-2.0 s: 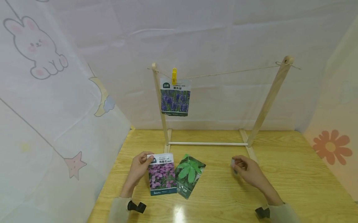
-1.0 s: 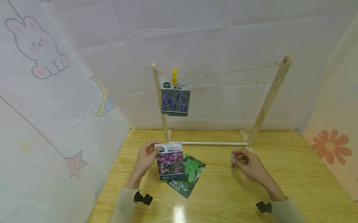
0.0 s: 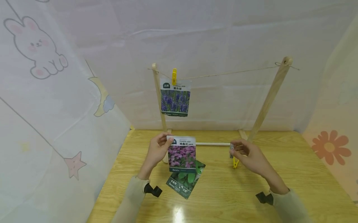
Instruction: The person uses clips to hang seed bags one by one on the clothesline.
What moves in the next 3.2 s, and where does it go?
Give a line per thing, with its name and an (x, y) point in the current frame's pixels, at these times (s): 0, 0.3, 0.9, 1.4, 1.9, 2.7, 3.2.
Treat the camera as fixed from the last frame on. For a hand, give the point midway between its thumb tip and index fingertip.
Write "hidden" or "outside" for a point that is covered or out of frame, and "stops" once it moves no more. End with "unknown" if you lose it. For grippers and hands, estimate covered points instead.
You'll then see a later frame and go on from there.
pink flower seed packet: (182, 154) (185, 151) (189, 151) (190, 146) (194, 142) (201, 134) (204, 129)
gray clothespin: (232, 151) (232, 147) (231, 145) (232, 139) (235, 133) (239, 120) (238, 110)
left hand: (177, 138) (180, 136) (184, 136) (186, 131) (189, 126) (192, 118) (195, 112)
right hand: (235, 148) (236, 145) (234, 142) (234, 137) (237, 131) (242, 118) (243, 108)

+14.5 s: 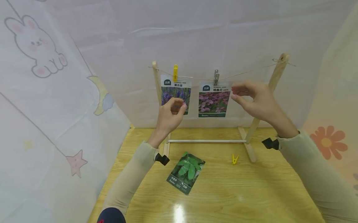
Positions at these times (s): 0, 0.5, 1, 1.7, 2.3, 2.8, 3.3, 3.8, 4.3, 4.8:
left hand: (189, 104) (183, 112) (184, 118) (183, 124) (184, 131) (185, 137) (187, 142) (189, 149) (189, 154) (189, 157)
right hand: (236, 93) (238, 107) (241, 118) (241, 129) (241, 134) (242, 140) (243, 143) (244, 149) (241, 153) (240, 156)

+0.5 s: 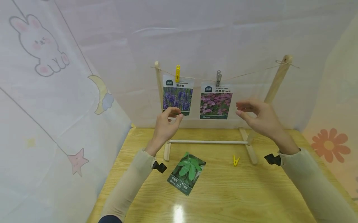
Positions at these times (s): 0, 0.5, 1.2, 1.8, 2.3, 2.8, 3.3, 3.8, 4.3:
left hand: (185, 113) (185, 119) (184, 126) (185, 132) (186, 138) (189, 144) (190, 150) (190, 156) (190, 159)
right hand: (240, 108) (243, 119) (243, 131) (243, 136) (244, 142) (245, 145) (246, 152) (243, 156) (242, 159)

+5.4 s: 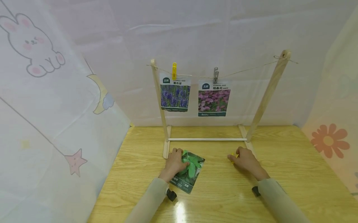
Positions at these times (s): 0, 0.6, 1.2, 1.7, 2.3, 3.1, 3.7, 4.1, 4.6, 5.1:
green leaf seed packet: (187, 172) (188, 173) (188, 172) (189, 170) (190, 168) (194, 164) (199, 163) (200, 159) (204, 156) (205, 152)
yellow clothespin: (234, 155) (234, 156) (234, 155) (234, 151) (235, 153) (237, 151) (241, 149) (242, 148) (245, 147) (245, 143)
left hand: (190, 158) (190, 159) (187, 156) (188, 154) (188, 154) (190, 148) (192, 148) (193, 146) (197, 142) (199, 138)
right hand: (237, 157) (239, 158) (238, 156) (237, 151) (238, 149) (239, 146) (242, 145) (244, 143) (246, 142) (247, 138)

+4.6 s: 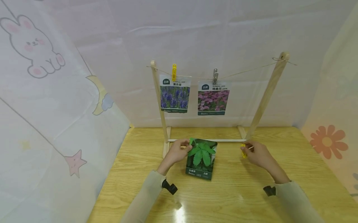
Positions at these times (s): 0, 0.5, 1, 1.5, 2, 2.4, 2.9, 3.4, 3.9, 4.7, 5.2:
green leaf seed packet: (201, 159) (203, 154) (206, 151) (208, 149) (211, 148) (215, 145) (220, 142) (226, 141) (230, 137) (237, 131) (237, 123)
yellow clothespin: (244, 151) (244, 146) (247, 143) (248, 142) (251, 140) (255, 137) (259, 131) (265, 126) (269, 120) (270, 108) (270, 101)
left hand: (196, 144) (198, 141) (199, 139) (201, 137) (204, 135) (207, 133) (213, 130) (218, 128) (222, 124) (229, 118) (228, 112)
right hand: (246, 147) (247, 142) (249, 139) (250, 138) (253, 137) (258, 133) (262, 129) (268, 122) (272, 116) (275, 104) (275, 97)

